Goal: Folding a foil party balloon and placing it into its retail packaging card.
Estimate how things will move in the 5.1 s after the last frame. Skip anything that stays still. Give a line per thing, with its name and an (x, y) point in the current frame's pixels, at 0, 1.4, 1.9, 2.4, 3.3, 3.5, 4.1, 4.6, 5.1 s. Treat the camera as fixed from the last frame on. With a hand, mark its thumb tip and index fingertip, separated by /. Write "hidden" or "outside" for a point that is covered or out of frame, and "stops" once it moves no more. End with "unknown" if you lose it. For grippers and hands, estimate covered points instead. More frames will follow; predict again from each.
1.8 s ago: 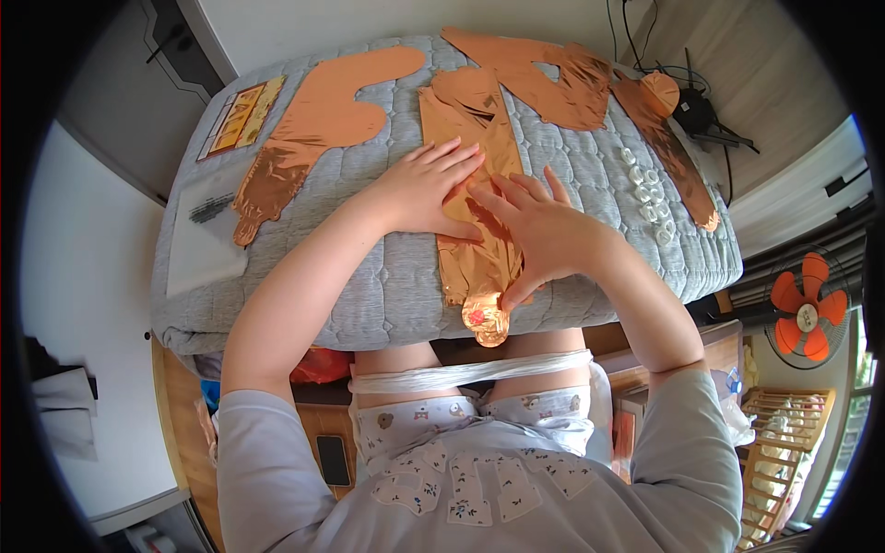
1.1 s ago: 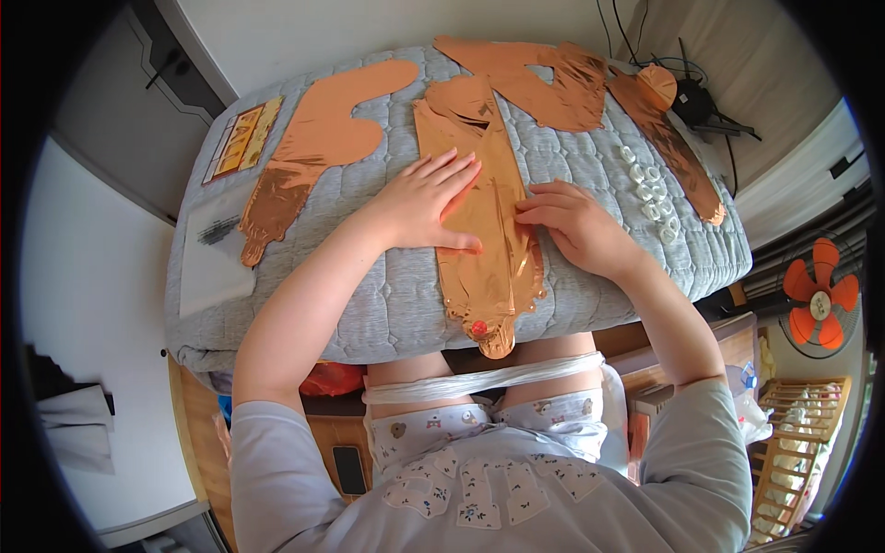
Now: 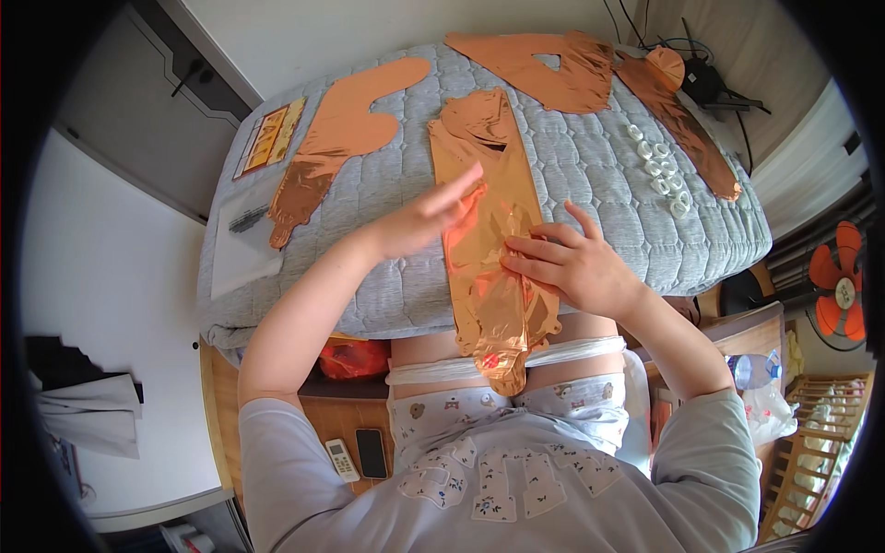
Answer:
rose gold foil letter balloon with red valve sticker: (489, 228) (497, 233) (503, 243) (504, 243) (499, 243) (499, 242) stops
left hand: (473, 245)/(477, 172) (462, 293)/(499, 268) (375, 392)/(374, 368) (392, 467)/(372, 448) (383, 424)/(351, 405) (443, 378)/(426, 339) (470, 292)/(498, 253) stops
right hand: (538, 282)/(506, 261) (546, 292)/(518, 268) (548, 280)/(519, 263) (557, 266)/(527, 248) (551, 272)/(522, 252) (550, 278)/(520, 261) (551, 286)/(513, 265) (555, 275)/(530, 235) (549, 279)/(524, 255)

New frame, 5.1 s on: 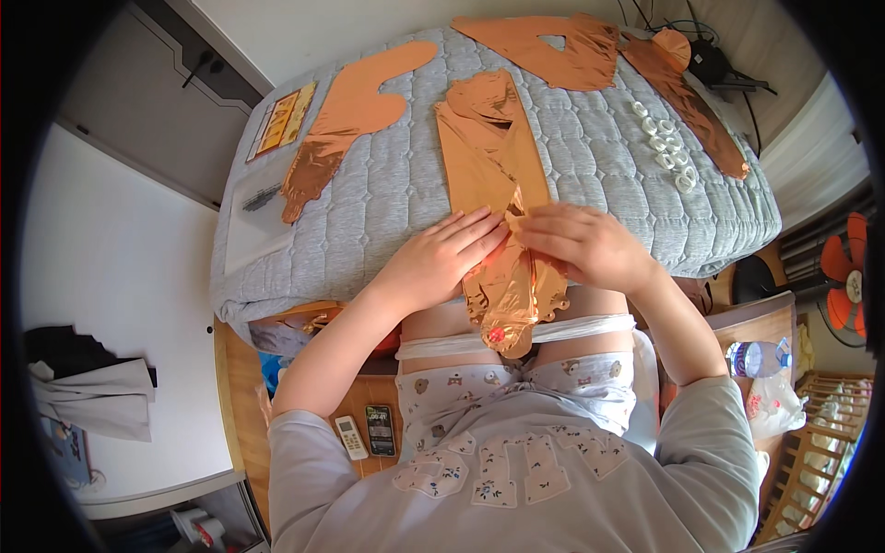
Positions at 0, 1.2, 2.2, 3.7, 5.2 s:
rose gold foil letter balloon with red valve sticker: (501, 207) (493, 158) stops
left hand: (476, 260)/(503, 228) (485, 230)/(458, 175) (485, 223)/(465, 187) (516, 281)/(515, 223) (513, 290)/(521, 232)
right hand: (553, 251)/(527, 225) (526, 200)/(528, 201) (526, 202)/(528, 194) (558, 222)/(564, 183) (559, 224)/(562, 203)

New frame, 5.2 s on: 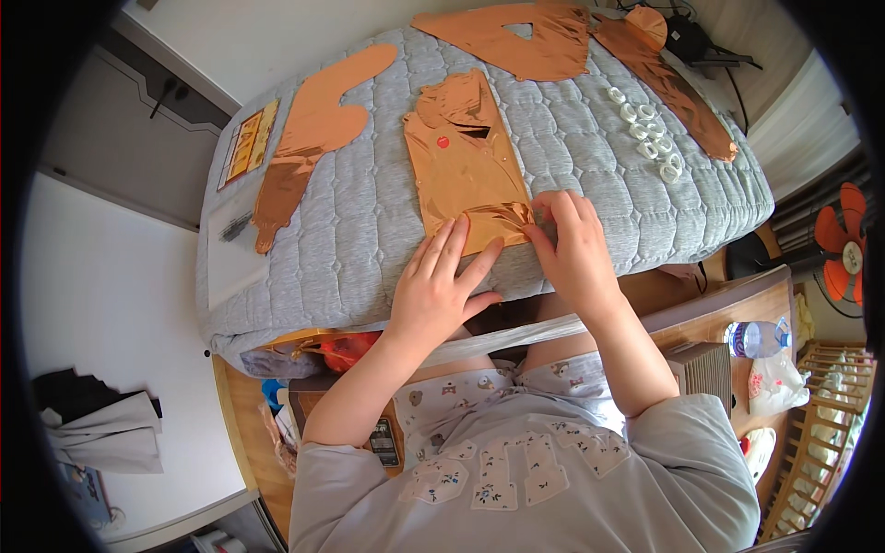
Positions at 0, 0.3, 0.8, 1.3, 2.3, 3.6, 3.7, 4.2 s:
rose gold foil letter balloon with red valve sticker: (466, 163) (467, 163) (468, 165) (471, 163) (470, 163) (476, 207) stops
left hand: (495, 300)/(498, 241) (497, 297)/(501, 239) (484, 294)/(496, 243) (444, 288)/(443, 247) (441, 277)/(429, 260) (450, 315)/(447, 230) (445, 293)/(452, 230) (445, 274)/(452, 223)
right hand: (537, 229)/(538, 208) (544, 255)/(520, 238) (538, 276)/(527, 238) (539, 272)/(530, 238) (557, 250)/(548, 235) (550, 288)/(519, 249) (546, 275)/(518, 248) (530, 266)/(513, 231)

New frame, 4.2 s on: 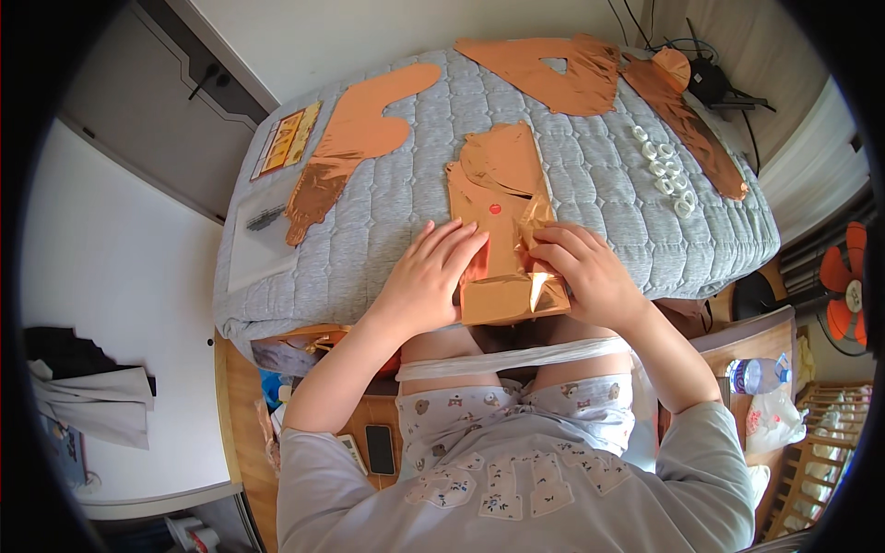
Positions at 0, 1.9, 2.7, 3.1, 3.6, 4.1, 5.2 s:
rose gold foil letter balloon with red valve sticker: (506, 225) (499, 211) (490, 196) (500, 234) (498, 222) (487, 184) (497, 186)
left hand: (468, 286)/(481, 237) (467, 261)/(475, 236) (469, 247)/(438, 192) (457, 275)/(469, 252) (461, 270)/(472, 244) (466, 210)/(460, 206) (486, 204)/(491, 157)
right hand: (549, 285)/(537, 250) (538, 258)/(524, 230) (530, 227)/(538, 213) (545, 273)/(537, 252) (535, 266)/(525, 237) (514, 210)/(525, 209) (508, 210)/(525, 201)

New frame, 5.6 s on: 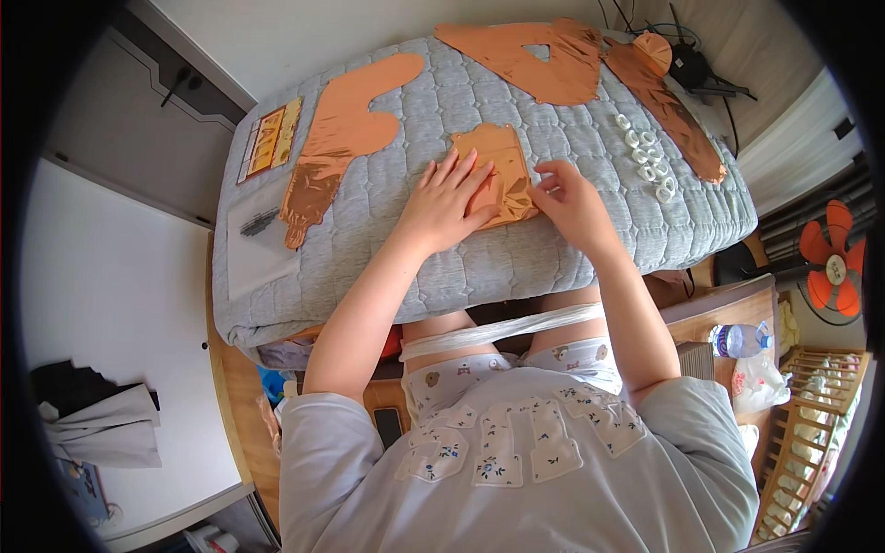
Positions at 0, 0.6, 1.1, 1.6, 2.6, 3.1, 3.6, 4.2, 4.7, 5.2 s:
right hand: (529, 194)/(535, 181) (534, 213)/(538, 189) (532, 258)/(526, 221) (547, 228)/(533, 202) (522, 232)/(512, 159) (526, 229)/(511, 157) (526, 231)/(513, 159) (530, 231)/(515, 158) (533, 195)/(519, 147) (536, 170)/(520, 151)

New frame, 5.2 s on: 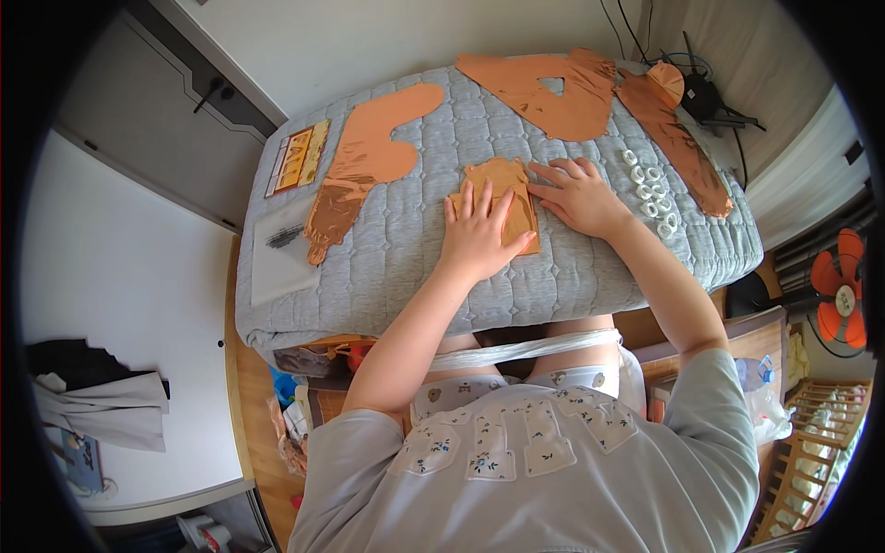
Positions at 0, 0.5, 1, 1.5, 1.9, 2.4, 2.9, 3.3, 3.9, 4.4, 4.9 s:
rose gold foil letter balloon with red valve sticker: (498, 207) (496, 208) (499, 206) (500, 208) (495, 210) (494, 209) (493, 206) (495, 247) (514, 303) (524, 260) (523, 261)
right hand: (545, 205)/(531, 186) (540, 209)/(527, 181) (535, 236)/(523, 188) (538, 255)/(524, 185) (539, 255)/(524, 185) (540, 253)/(521, 185) (539, 253)/(525, 184) (549, 298)/(531, 221) (559, 307)/(555, 295) (556, 245)/(561, 218) (565, 238)/(557, 215)

